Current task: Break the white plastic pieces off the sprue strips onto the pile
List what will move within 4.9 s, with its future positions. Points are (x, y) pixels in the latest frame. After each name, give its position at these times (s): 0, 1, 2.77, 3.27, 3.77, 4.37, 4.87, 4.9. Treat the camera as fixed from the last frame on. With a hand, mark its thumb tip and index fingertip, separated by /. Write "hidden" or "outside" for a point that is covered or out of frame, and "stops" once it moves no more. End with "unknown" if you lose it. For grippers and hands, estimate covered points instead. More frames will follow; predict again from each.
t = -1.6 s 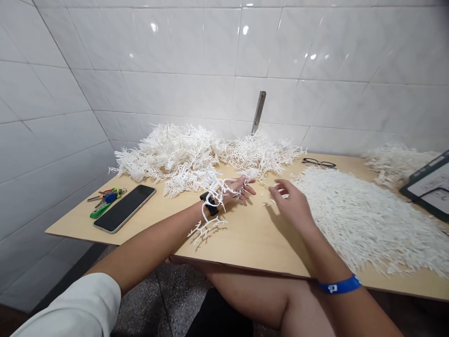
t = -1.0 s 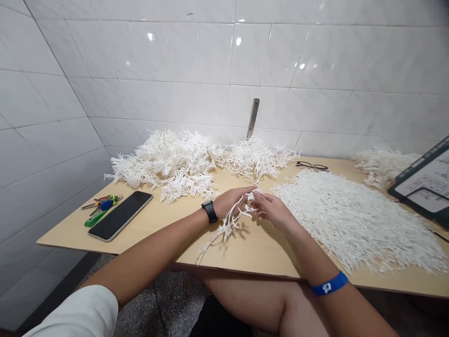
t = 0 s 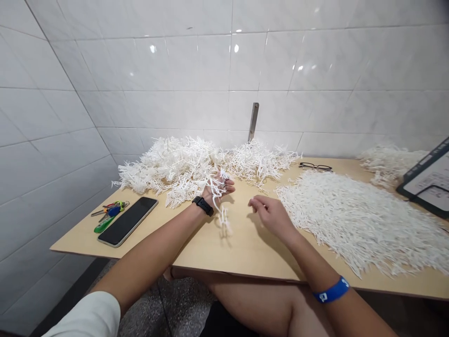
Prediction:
white branched plastic sprue strip: (234, 218) (239, 224) (240, 228) (236, 229) (239, 229) (241, 227) (235, 216) (236, 217)
right hand: (256, 201)/(252, 209) (254, 192)/(251, 200) (259, 193)/(250, 201) (250, 207)/(253, 215) (246, 209)/(251, 214) (243, 203)/(253, 211) (264, 201)/(260, 204) (269, 202)/(265, 203)

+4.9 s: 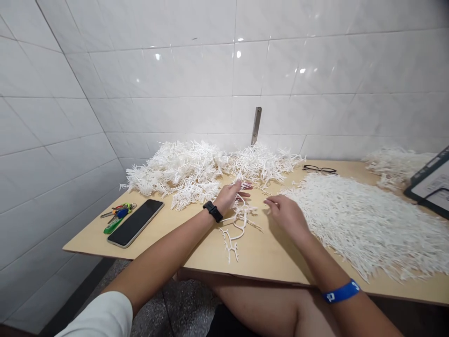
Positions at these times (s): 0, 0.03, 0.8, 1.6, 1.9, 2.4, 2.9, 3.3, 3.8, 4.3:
white branched plastic sprue strip: (239, 218) (240, 219) (242, 229) (246, 222) (243, 228) (244, 231) (248, 231) (240, 222) (243, 222) (246, 230)
left hand: (243, 178)/(250, 186) (243, 179)/(251, 186) (254, 190)/(265, 194) (247, 182)/(256, 185) (254, 189)/(264, 193) (258, 194)/(265, 194) (258, 191)/(261, 200) (240, 178)/(249, 184) (249, 185)/(260, 187) (258, 194)/(267, 199)
right hand: (267, 203)/(263, 207) (273, 205)/(269, 205) (251, 202)/(252, 206) (283, 207)/(278, 207) (270, 200)/(269, 202) (255, 201)/(258, 213) (254, 206)/(268, 222) (257, 206)/(267, 220) (284, 197)/(286, 197) (258, 202)/(263, 215)

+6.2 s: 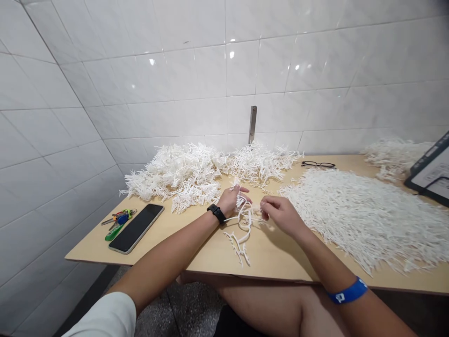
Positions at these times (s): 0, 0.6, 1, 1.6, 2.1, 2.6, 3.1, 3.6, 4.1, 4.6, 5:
white branched plastic sprue strip: (243, 221) (239, 240) (240, 242) (240, 239) (231, 247) (229, 249) (231, 236) (228, 244) (231, 234) (240, 239) (236, 243)
left hand: (241, 185)/(250, 193) (264, 206)/(258, 222) (264, 211)/(262, 225) (260, 205)/(261, 220) (259, 223)/(261, 237) (249, 220)/(245, 233) (254, 205)/(253, 220) (257, 222)/(257, 236) (254, 204)/(261, 217) (258, 212)/(259, 217) (261, 219)/(259, 225)
right hand: (261, 203)/(264, 216) (261, 201)/(264, 212) (258, 206)/(263, 221) (283, 195)/(278, 196) (256, 214)/(264, 230) (260, 204)/(272, 219) (286, 200)/(277, 195) (251, 215)/(260, 237) (287, 189)/(288, 199) (256, 203)/(256, 198) (255, 210)/(262, 224)

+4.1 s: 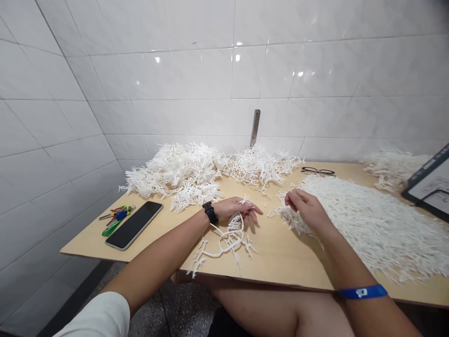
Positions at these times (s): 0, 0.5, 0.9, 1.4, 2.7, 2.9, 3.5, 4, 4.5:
white branched plastic sprue strip: (229, 235) (238, 240) (233, 245) (235, 241) (228, 249) (228, 232) (242, 232) (253, 227) (248, 219)
left hand: (254, 207)/(259, 219) (256, 214)/(257, 219) (259, 222)/(257, 228) (260, 212)/(250, 228) (252, 221)/(245, 234) (251, 203)/(256, 212) (256, 200)/(258, 205) (251, 196)/(253, 200) (254, 205)/(254, 193)
right hand: (287, 193)/(287, 203) (255, 205)/(256, 201) (254, 212)/(260, 227) (264, 213)/(266, 225) (266, 204)/(276, 217) (275, 201)/(276, 207) (249, 212)/(256, 222) (259, 204)/(261, 214) (257, 203)/(260, 206)

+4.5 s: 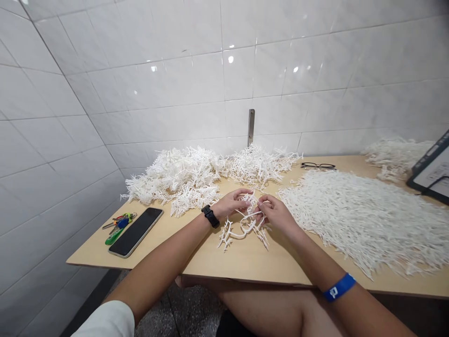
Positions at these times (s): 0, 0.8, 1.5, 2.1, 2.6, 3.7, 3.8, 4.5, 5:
white branched plastic sprue strip: (248, 220) (245, 220) (243, 222) (245, 223) (237, 227) (223, 230) (224, 231) (221, 233) (226, 232)
left hand: (252, 205)/(252, 193) (246, 193)/(243, 189) (243, 186)/(244, 193) (249, 195)/(258, 192) (241, 185)/(241, 194) (253, 203)/(250, 204) (252, 202)/(249, 205) (255, 216)/(245, 218) (258, 210)/(249, 215)
right hand: (255, 203)/(259, 206) (255, 204)/(257, 201) (251, 204)/(252, 203) (254, 200)/(255, 205) (241, 208)/(242, 212) (249, 210)/(247, 210) (250, 211)/(248, 212) (251, 214)/(261, 225) (251, 213)/(259, 224)

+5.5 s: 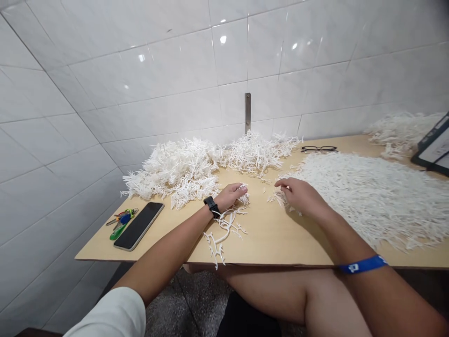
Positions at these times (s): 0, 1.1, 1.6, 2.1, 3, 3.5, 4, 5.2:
left hand: (250, 188)/(241, 195) (249, 189)/(244, 196) (246, 184)/(239, 191) (242, 182)/(236, 189) (246, 185)/(243, 192) (245, 183)/(239, 191) (248, 188)/(243, 193) (252, 195)/(247, 186)
right hand: (281, 189)/(277, 191) (246, 193)/(249, 203) (268, 190)/(265, 193) (245, 197)/(253, 206) (243, 193)/(250, 204) (256, 196)/(259, 201) (242, 196)/(249, 206) (256, 191)/(261, 193)

